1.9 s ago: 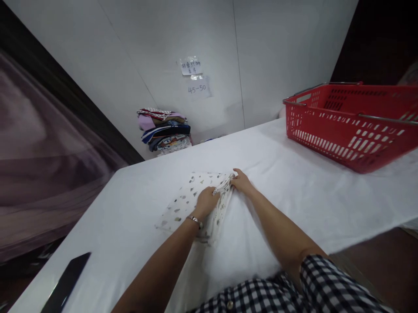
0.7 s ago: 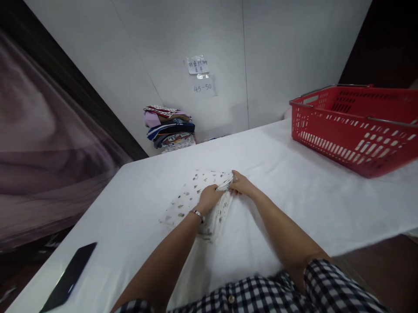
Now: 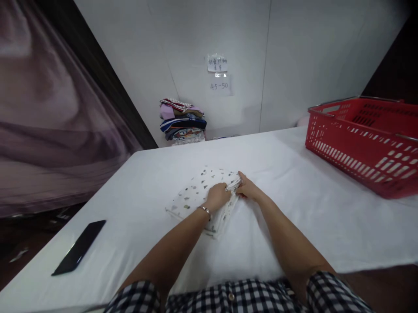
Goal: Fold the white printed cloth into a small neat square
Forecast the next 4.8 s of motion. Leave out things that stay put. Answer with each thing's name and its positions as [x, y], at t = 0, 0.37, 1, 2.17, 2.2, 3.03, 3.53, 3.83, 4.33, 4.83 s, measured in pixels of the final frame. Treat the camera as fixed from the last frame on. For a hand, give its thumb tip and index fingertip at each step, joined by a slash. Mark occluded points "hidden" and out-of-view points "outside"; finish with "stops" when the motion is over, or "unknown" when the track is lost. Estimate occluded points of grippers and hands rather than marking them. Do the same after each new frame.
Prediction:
white printed cloth: [203, 196] [204, 194] [202, 195] [202, 196] [204, 196] [208, 199] [207, 199] [203, 196] [206, 202] [207, 204]
left hand: [228, 192]/[228, 191] [236, 201]/[232, 194] [227, 204]/[224, 193] unknown
right hand: [236, 192]/[240, 172] [238, 178]/[238, 167] [226, 193]/[226, 185] [198, 224]/[199, 207] [199, 218]/[201, 203] [221, 180]/[228, 170] [222, 180]/[230, 171] [198, 225]/[202, 205] [230, 202]/[241, 189] [228, 199]/[240, 193]

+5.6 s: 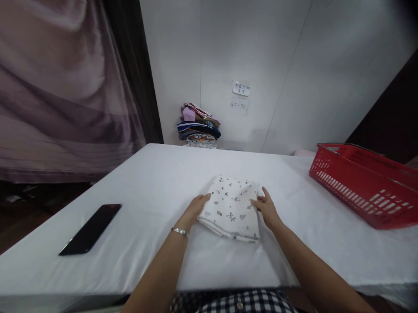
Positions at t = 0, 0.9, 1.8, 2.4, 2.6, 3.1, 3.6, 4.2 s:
white printed cloth: [231, 207] [237, 210] [234, 216] [231, 212] [230, 211] [233, 207] [234, 208] [236, 211]
left hand: [211, 194]/[213, 200] [215, 203]/[216, 211] [215, 206]/[215, 216] [214, 210]/[214, 217] [215, 210]/[213, 217] [215, 210]/[214, 216] [218, 211]/[219, 213] [217, 211]/[214, 217]
right hand: [253, 199]/[263, 189] [255, 202]/[261, 189] [215, 197]/[214, 187] [224, 209]/[222, 198] [229, 214]/[227, 202] [234, 244]/[228, 222] [235, 248]/[227, 226] [259, 207]/[264, 200]

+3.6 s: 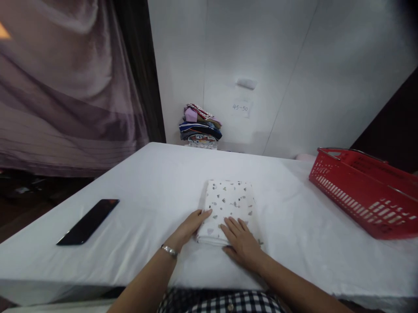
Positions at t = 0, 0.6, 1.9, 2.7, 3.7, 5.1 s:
white printed cloth: [228, 210] [231, 212] [252, 208] [253, 206] [253, 206] [246, 211]
left hand: [212, 211]/[213, 213] [211, 212]/[208, 217] [231, 214]/[228, 220] [215, 191]/[215, 188] [213, 188]/[217, 187] [234, 196]/[231, 186]
right hand: [226, 249]/[220, 226] [254, 210]/[260, 203] [268, 197]/[271, 188] unknown

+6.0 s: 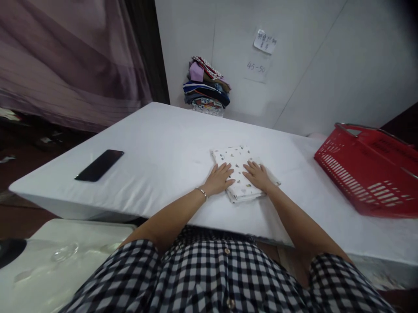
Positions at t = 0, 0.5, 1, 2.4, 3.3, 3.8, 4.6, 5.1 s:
left hand: [234, 180]/[234, 171] [238, 197]/[242, 186] [238, 202]/[241, 186] [236, 197]/[235, 196] [234, 196]/[235, 194] [235, 199]/[235, 195] [236, 203]/[236, 199] [237, 177]/[236, 165]
right hand: [244, 174]/[244, 166] [273, 170]/[271, 169] [280, 172]/[277, 177] [274, 179]/[278, 182] [271, 182]/[276, 186] [271, 181]/[276, 183] [268, 177]/[270, 175] [254, 172]/[257, 161]

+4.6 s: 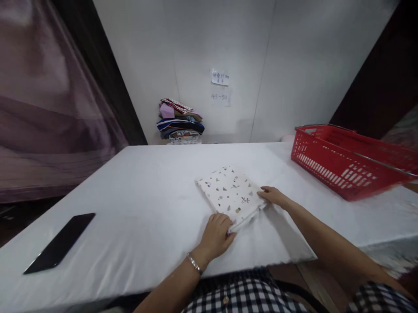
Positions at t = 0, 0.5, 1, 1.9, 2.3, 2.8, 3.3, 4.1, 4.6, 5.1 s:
white printed cloth: [232, 195] [231, 197] [230, 199] [230, 201] [230, 202] [229, 203] [231, 200] [234, 199] [226, 191] [213, 188]
left hand: [234, 234]/[233, 228] [228, 203]/[224, 190] [226, 204]/[220, 191] [216, 197]/[210, 187] [217, 198]/[209, 188] [216, 198]/[208, 188] [217, 198]/[209, 188] [211, 192]/[208, 192] [202, 186]/[202, 184] [191, 188]/[190, 191]
right hand: [258, 192]/[260, 189] [244, 191]/[243, 179] [229, 183]/[231, 172] [226, 180]/[228, 171] [214, 182]/[214, 172] [209, 185]/[208, 178] [231, 183]/[233, 175] [242, 180]/[245, 187] [238, 176]/[237, 174] [230, 179]/[235, 177]

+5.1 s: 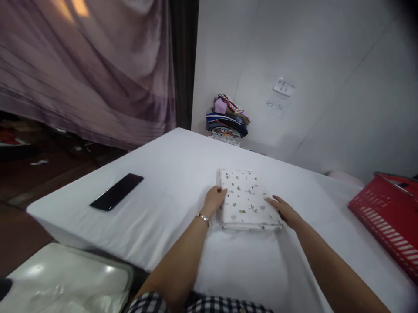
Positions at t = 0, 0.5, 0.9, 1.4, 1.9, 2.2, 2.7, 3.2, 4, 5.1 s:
left hand: [227, 190]/[224, 192] [232, 201]/[226, 204] [235, 207]/[230, 206] [233, 208]/[224, 200] [235, 208]/[229, 195] [236, 208]/[231, 195] [235, 208]/[230, 196] [234, 207]/[230, 196] [233, 205]/[228, 194] [238, 209]/[220, 191]
right hand: [269, 198]/[272, 197] [272, 209]/[273, 207] [271, 210]/[272, 208] [271, 211]/[273, 206] [231, 194]/[231, 182] [220, 185]/[223, 175] [220, 181]/[223, 172] [236, 184]/[240, 175] [265, 196]/[270, 190] [273, 210]/[270, 210]

